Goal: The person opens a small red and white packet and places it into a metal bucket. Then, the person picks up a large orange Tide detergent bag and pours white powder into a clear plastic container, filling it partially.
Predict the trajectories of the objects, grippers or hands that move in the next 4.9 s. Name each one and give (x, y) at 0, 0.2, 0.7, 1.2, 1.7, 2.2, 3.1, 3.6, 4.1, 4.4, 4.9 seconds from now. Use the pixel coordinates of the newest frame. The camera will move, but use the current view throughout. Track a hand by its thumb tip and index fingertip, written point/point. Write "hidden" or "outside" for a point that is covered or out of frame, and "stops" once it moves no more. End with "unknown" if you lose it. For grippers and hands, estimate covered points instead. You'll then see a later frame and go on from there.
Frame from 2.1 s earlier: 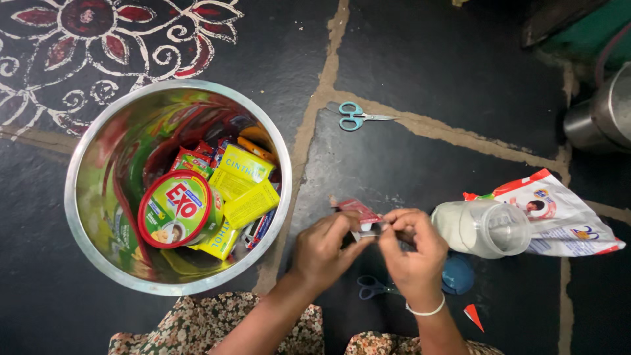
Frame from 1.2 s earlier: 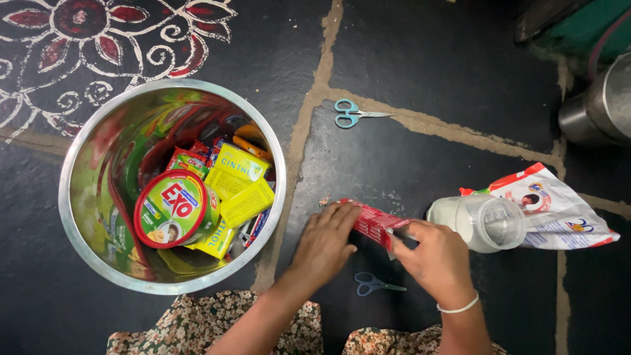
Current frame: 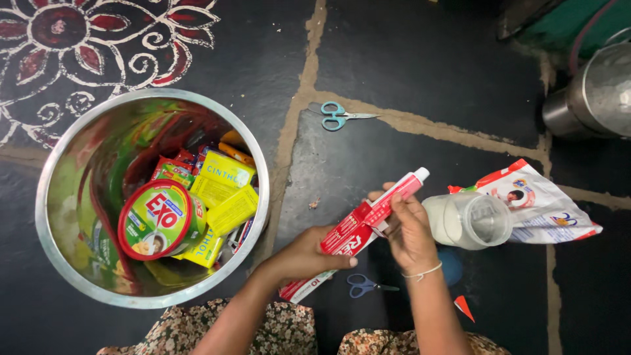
red toothpaste box: (330, 250) (333, 238) (338, 237) (332, 229) (332, 242) (333, 250) (337, 246) (327, 229) (316, 238) stops
red and white toothpaste tube: (394, 198) (426, 197) (433, 219) (414, 201) (420, 205) (408, 222) (357, 235) (342, 228) (328, 223) hidden hidden
left hand: (355, 265)/(357, 246) (334, 264)/(332, 242) (340, 259)/(340, 238) (351, 252)/(351, 216) (335, 231)/(337, 209) (336, 232)/(351, 224) (335, 236)/(341, 222) (331, 220)/(335, 209) (321, 214)/(332, 203) (327, 216)/(329, 205) (329, 211)/(335, 206)
right hand: (399, 197)/(388, 189) (449, 186)/(436, 179) (484, 193)/(438, 210) (439, 193)/(428, 185) (432, 210)/(439, 183) (411, 233)/(423, 205) (357, 246)/(348, 224) (346, 237)/(345, 228) (340, 237)/(340, 225) (335, 242)/(341, 223) (334, 242)/(331, 230)

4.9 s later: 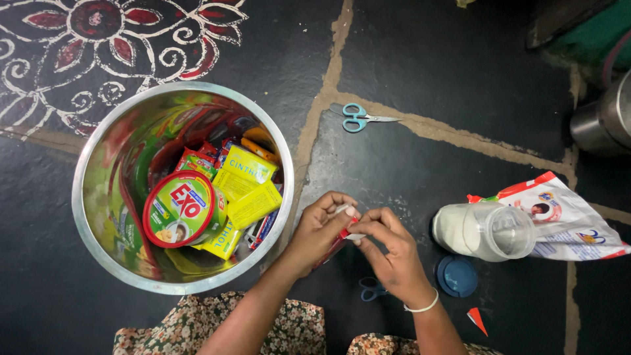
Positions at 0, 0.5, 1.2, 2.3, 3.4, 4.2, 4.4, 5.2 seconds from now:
red toothpaste box: (340, 237) (341, 236) (332, 241) (212, 139) (222, 158) stops
small triangular orange wrapper scrap: (476, 319) (476, 319) (476, 319) hidden hidden hidden (475, 291) (380, 225)
left hand: (350, 211)/(355, 206) (346, 206)/(360, 207) (338, 202)/(348, 195) outside outside (327, 191)/(323, 180) (380, 256)/(384, 241) (336, 244)/(346, 231)
right hand: (353, 241)/(351, 230) (359, 231)/(362, 221) (328, 244)/(347, 210) (221, 141)/(243, 116) (347, 139)/(345, 132) (424, 252)/(435, 247) (470, 299)/(489, 298) (385, 247)/(381, 239)

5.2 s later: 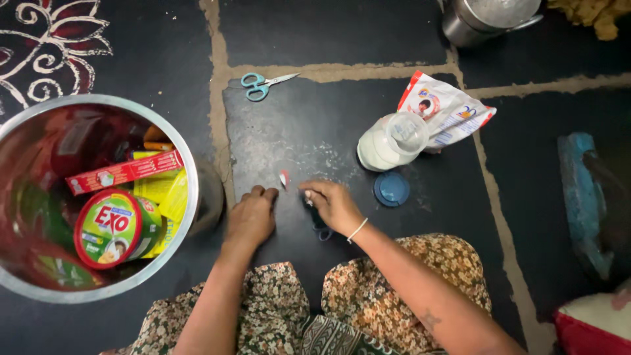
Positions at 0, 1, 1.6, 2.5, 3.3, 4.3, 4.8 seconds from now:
orange Tide detergent bag: (444, 110) (444, 110) (444, 110) (444, 110) (444, 110) (444, 110) (423, 131)
clear plastic jar: (391, 142) (391, 142) (391, 142) (391, 142) (335, 159) (306, 161) (306, 161)
small triangular orange wrapper scrap: (284, 178) (284, 178) (284, 178) hidden hidden (280, 209) hidden
left hand: (270, 207)/(276, 193) (288, 172)/(298, 163) (403, 177)/(394, 168) (260, 175)/(241, 149) (273, 195)/(263, 185) (277, 219)/(282, 206) (309, 235)/(309, 214)
right hand: (308, 192)/(302, 186) (342, 218)/(318, 193) (457, 160)/(450, 154) (441, 155)/(439, 150) (345, 177)/(357, 169) (385, 214)/(386, 197) (448, 139)/(453, 137)

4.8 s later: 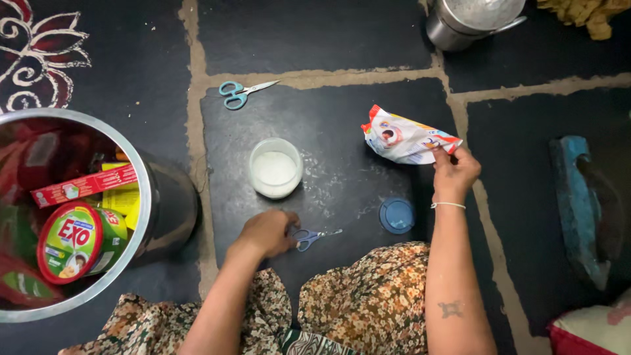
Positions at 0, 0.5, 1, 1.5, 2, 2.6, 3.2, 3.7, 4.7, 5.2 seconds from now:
orange Tide detergent bag: (407, 139) (366, 158) (357, 170) (418, 119) (460, 130) (448, 131) (353, 144) (348, 156) (333, 153) (340, 140)
clear plastic jar: (275, 169) (275, 169) (275, 169) (275, 169) (275, 169) (278, 214) (262, 204) stops
left hand: (295, 246)/(296, 225) (351, 196)/(339, 175) (361, 175)/(344, 161) (432, 141)/(424, 133) (341, 182)/(334, 170) (276, 233)/(280, 222) (293, 189)/(289, 176) (278, 197)/(271, 194) (276, 202)/(274, 192) (277, 172)/(276, 176)
right hand: (434, 146)/(438, 144) (368, 172)/(372, 182) (345, 213)/(351, 199) (395, 167)/(371, 159) (465, 170)/(414, 150) (470, 173)/(417, 138) (405, 157)/(388, 132) (390, 172)/(393, 135) (369, 165)/(379, 124) (370, 159)/(389, 119)

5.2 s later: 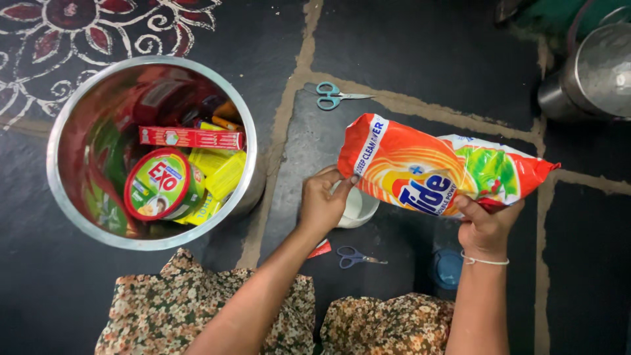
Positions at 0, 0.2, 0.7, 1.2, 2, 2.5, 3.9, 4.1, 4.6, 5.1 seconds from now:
orange Tide detergent bag: (436, 169) (434, 164) (433, 171) (430, 173) (432, 177) (429, 177) (433, 180) (431, 181) (441, 180) (438, 185)
left hand: (354, 178)/(351, 180) (355, 178)/(356, 172) (359, 190)/(360, 177) (357, 193)/(358, 177) (351, 188)/(352, 175) (353, 191)/(356, 180) (354, 194)/(358, 184) (353, 192)/(358, 180) (350, 191)/(356, 182) (352, 199)/(359, 186)
right hand: (459, 196)/(491, 164) (459, 192)/(487, 166) (470, 190)/(485, 172) (466, 193)/(486, 171) (464, 201)/(484, 175) (465, 200)/(477, 176) (470, 204)/(487, 176) stops

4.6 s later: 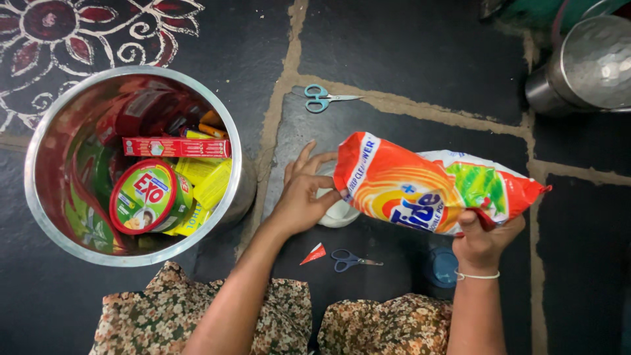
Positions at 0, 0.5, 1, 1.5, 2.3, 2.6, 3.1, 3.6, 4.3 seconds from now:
orange Tide detergent bag: (432, 187) (429, 192) (425, 183) (422, 179) (426, 183) (424, 184) (423, 183) (421, 181) (415, 189)
left hand: (341, 200)/(347, 191) (344, 208)/(350, 195) (345, 199)/(348, 191) (344, 195)/(345, 189) (347, 191)/(347, 171) (342, 166)/(341, 158) (346, 201)/(346, 190) (341, 193)/(342, 186) (340, 189)/(342, 181)
right hand: (466, 214)/(482, 184) (465, 213)/(478, 185) (467, 207)/(477, 186) (491, 205)/(485, 165) (513, 192)/(491, 180) (513, 191)/(491, 179) (512, 190)/(488, 176) (512, 181)/(507, 179) (507, 180)/(508, 177)

